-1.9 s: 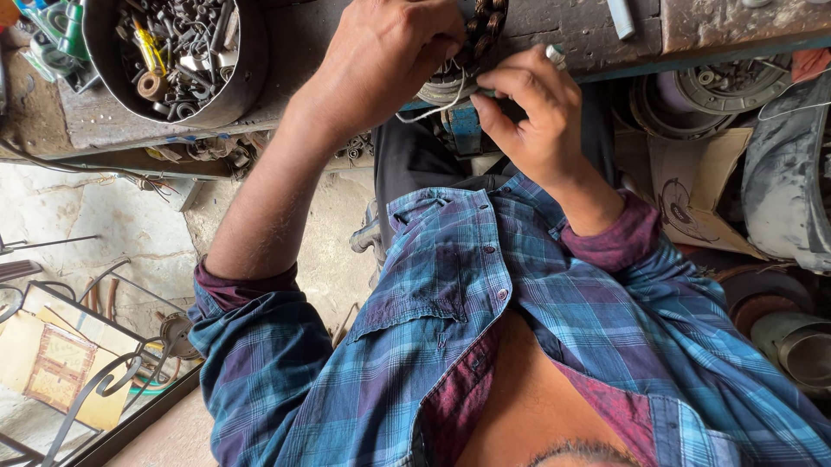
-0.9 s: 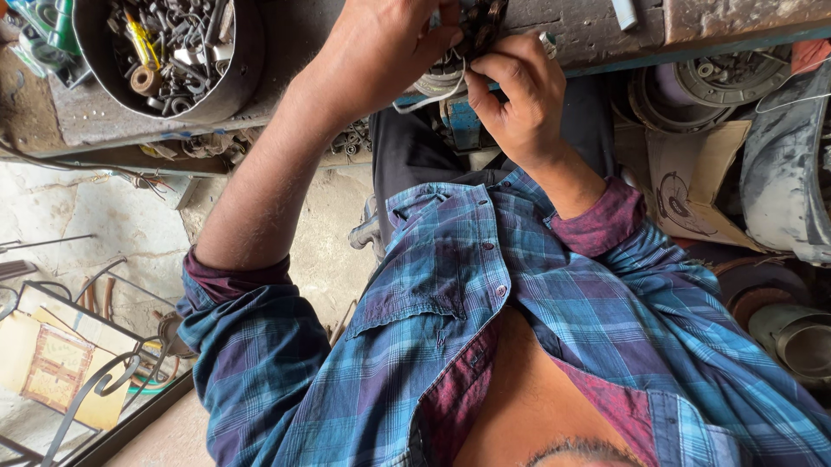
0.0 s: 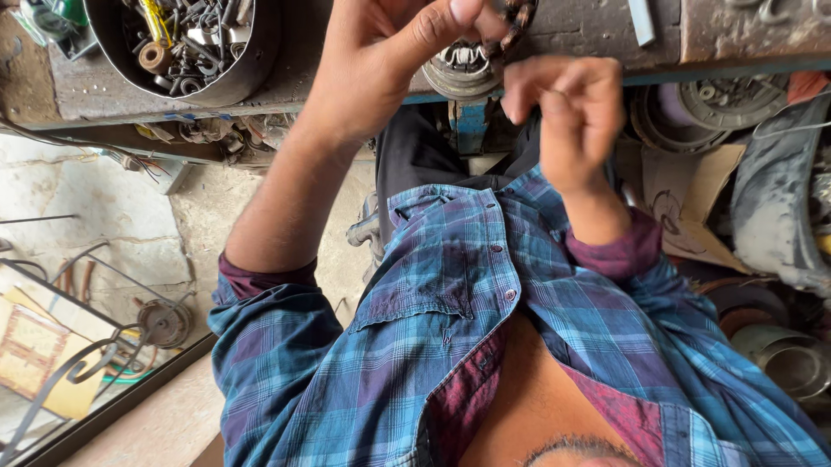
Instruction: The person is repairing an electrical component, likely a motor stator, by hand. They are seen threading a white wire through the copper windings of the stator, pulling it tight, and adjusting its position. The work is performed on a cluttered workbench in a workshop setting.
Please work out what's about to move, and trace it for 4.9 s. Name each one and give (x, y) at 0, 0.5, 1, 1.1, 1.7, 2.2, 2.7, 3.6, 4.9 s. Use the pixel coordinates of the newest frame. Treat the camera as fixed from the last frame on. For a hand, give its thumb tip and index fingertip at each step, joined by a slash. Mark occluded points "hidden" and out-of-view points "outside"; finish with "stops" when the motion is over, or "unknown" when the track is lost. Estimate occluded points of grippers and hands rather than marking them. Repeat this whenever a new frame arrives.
white lacing string: (521, 121) (545, 127) (567, 138) (561, 144) (494, 137) (451, 121) (468, 126) (452, 129) (434, 138)
thin copper wire needle: hidden hidden hidden hidden hidden hidden (523, 166) (494, 162) hidden
left hand: (458, 5)/(479, 15) (448, 67)/(468, 48) (486, 85)/(489, 66) (491, 87)/(483, 75) (561, 207)/(565, 185) (527, 185)/(521, 137) (509, 192)/(520, 180) (494, 167)/(492, 165) (387, 88)/(381, 85)
right hand: (553, 92)/(559, 85) (644, 185)/(645, 185) (659, 193)/(659, 189) (641, 202)/(641, 199) (650, 168)/(653, 160) (522, 200)/(518, 185) (536, 171)/(535, 161) (497, 169)/(502, 154) outside

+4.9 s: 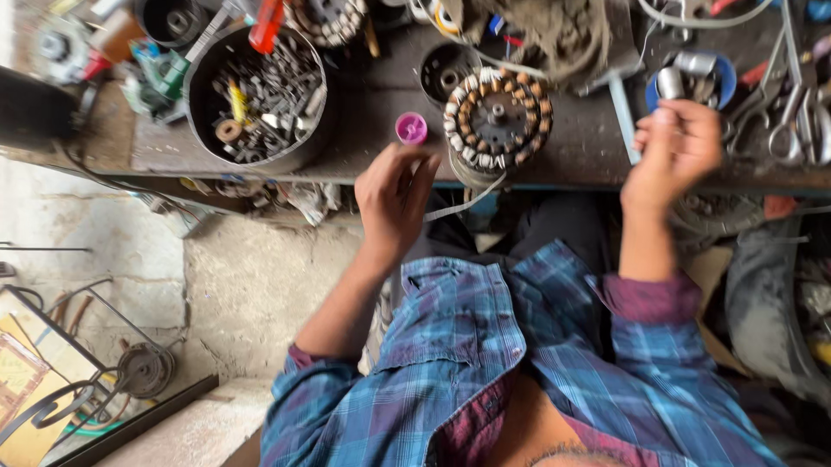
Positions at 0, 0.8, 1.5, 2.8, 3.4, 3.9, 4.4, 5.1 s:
white lacing string: (465, 205) (473, 192) (482, 197) (498, 182) (510, 204) (520, 222) (529, 234) (528, 202)
thin copper wire needle: hidden hidden hidden (507, 181) (521, 169) (533, 159) (569, 177) (554, 137)
left hand: (432, 164)/(428, 161) (493, 143)/(493, 138) (514, 164)/(511, 155) (487, 178)/(494, 169) (508, 198)/(515, 174) (514, 165)/(521, 151) (512, 170)/(504, 165) (504, 163)/(504, 148)
right hand: (665, 108)/(668, 104) (604, 128)/(609, 125) (531, 187)/(537, 179) (515, 189)/(519, 182) (525, 167)/(527, 157) (545, 175)/(554, 171) (556, 178)/(570, 172) (551, 125)/(556, 120)

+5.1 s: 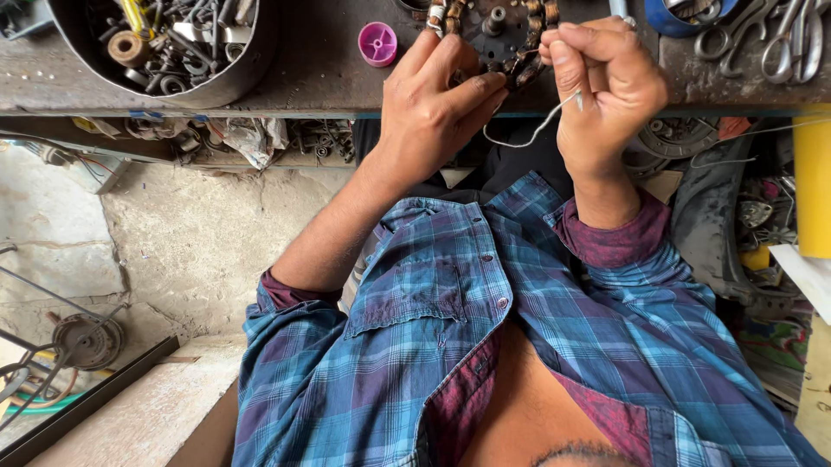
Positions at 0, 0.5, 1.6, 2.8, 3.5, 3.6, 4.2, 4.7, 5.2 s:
white lacing string: (526, 141) (498, 125) (465, 123) (437, 114) (607, 173) (597, 159) (581, 179) (547, 240) (526, 181)
thin copper wire needle: (561, 58) (525, 48) (501, 91) hidden hidden (732, 274) hidden hidden hidden
left hand: (499, 94)/(502, 73) (498, 96)/(500, 75) (495, 134)/(488, 132) (471, 83)/(450, 85) (486, 56)/(481, 43) (488, 93)/(503, 63) (492, 91)/(497, 66) (532, 179)/(531, 133) (535, 173)/(530, 130)
right hand: (558, 42)/(567, 34) (520, 40)/(525, 33) (511, 114)/(514, 110) (526, 144)/(526, 145) (721, 307)/(694, 313) (768, 333)/(744, 326) (782, 346)/(766, 342) (640, 313)/(635, 313) (543, 167)/(551, 162)

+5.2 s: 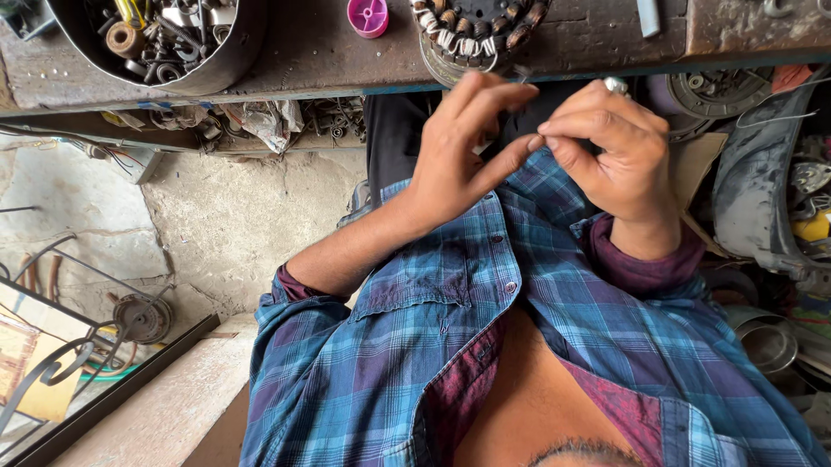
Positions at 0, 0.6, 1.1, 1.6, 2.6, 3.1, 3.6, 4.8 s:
white lacing string: (521, 150) (489, 73) (549, 81) (519, 95) (501, 90) (469, 83) (495, 84) (476, 88)
thin copper wire needle: hidden (521, 84) (572, 3) (551, 17) (524, 26) hidden hidden hidden
left hand: (531, 141)/(524, 94) (502, 108)/(489, 101) (490, 88)/(478, 60) (474, 78)/(444, 66) (454, 62)/(462, 66) (438, 20)/(435, 11) (436, 34)/(431, 31) (424, 16)/(420, 13)
right hand: (541, 135)/(550, 128) (542, 71)/(552, 63) outside outside (516, 5)/(510, 1) (493, 18)/(490, 16) (494, 19)/(494, 19) (492, 4)/(493, 4)

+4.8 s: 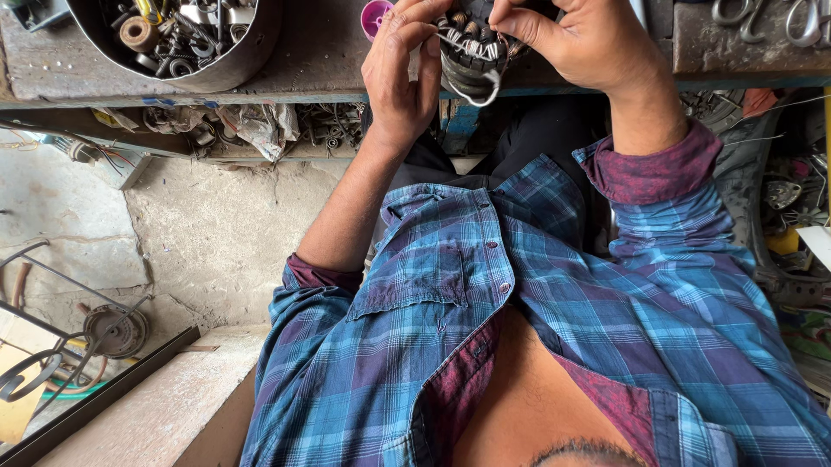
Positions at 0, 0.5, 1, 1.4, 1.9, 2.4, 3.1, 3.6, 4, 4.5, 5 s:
white lacing string: (483, 100) (448, 71) (447, 61) (426, 66) (518, 123) (512, 132) (591, 141) (570, 165) (563, 153) (548, 96) (518, 117)
thin copper wire needle: hidden hidden hidden hidden hidden (546, 137) (564, 103) (561, 101) (587, 112) (558, 19) (559, 56)
left hand: (437, 31)/(435, 27) (442, 45)/(437, 31) (441, 54)/(435, 49) (443, 63)/(438, 49) (536, 167)/(571, 138) (448, 112)/(432, 87) (520, 117)/(517, 105) (513, 97)/(498, 106) (512, 107)/(505, 123) (451, 57)/(443, 58) (422, 34)/(416, 38)
right hand: (502, 24)/(502, 23) (510, 22)/(513, 21) (507, 41)/(511, 28) (505, 36)/(507, 31) (513, 34)/(519, 31) (540, 82)/(559, 76) (562, 99)/(576, 85) (540, 94)/(557, 88) (540, 82)/(552, 74) (533, 9)/(536, 6) (523, 15)/(523, 8)

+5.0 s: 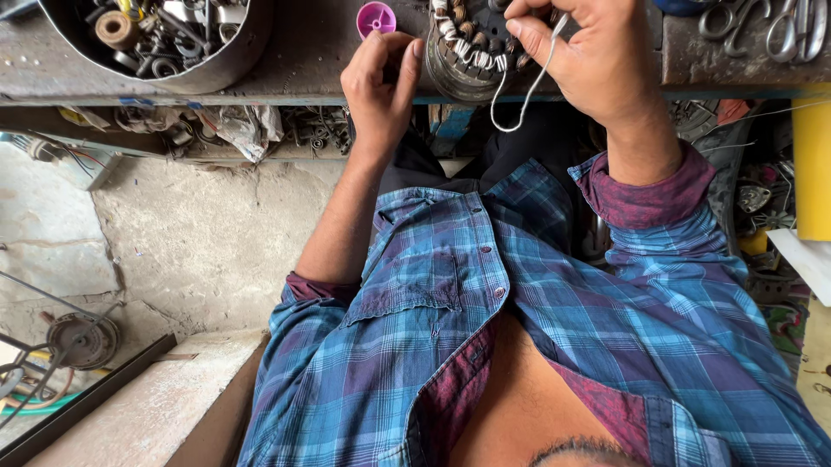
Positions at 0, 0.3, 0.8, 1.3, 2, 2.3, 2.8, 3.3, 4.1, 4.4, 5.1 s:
white lacing string: (515, 126) (509, 146) (510, 121) (521, 150) (495, 126) (502, 68) (497, 83) (463, 81) (497, 42) (513, 61) (542, 100)
thin copper wire needle: (558, 67) (558, 87) (545, 76) (549, 65) (539, 67) hidden hidden hidden hidden (507, 98) (603, 149)
left hand: (419, 39)/(413, 43) (424, 48)/(416, 49) (424, 50)/(415, 54) (495, 109)/(506, 116) (448, 86)/(454, 100) (451, 87)/(454, 104) (447, 87)/(451, 106) (446, 101)/(437, 124) (486, 58)/(483, 44) (496, 56)/(495, 52) (510, 41)/(539, 4)
right hand: (522, 25)/(522, 19) (531, 36)/(537, 36) (533, 27)/(534, 29) (529, 28)/(530, 30) (515, 51)/(512, 35) (525, 35)/(521, 22) (524, 45)/(520, 38) unknown

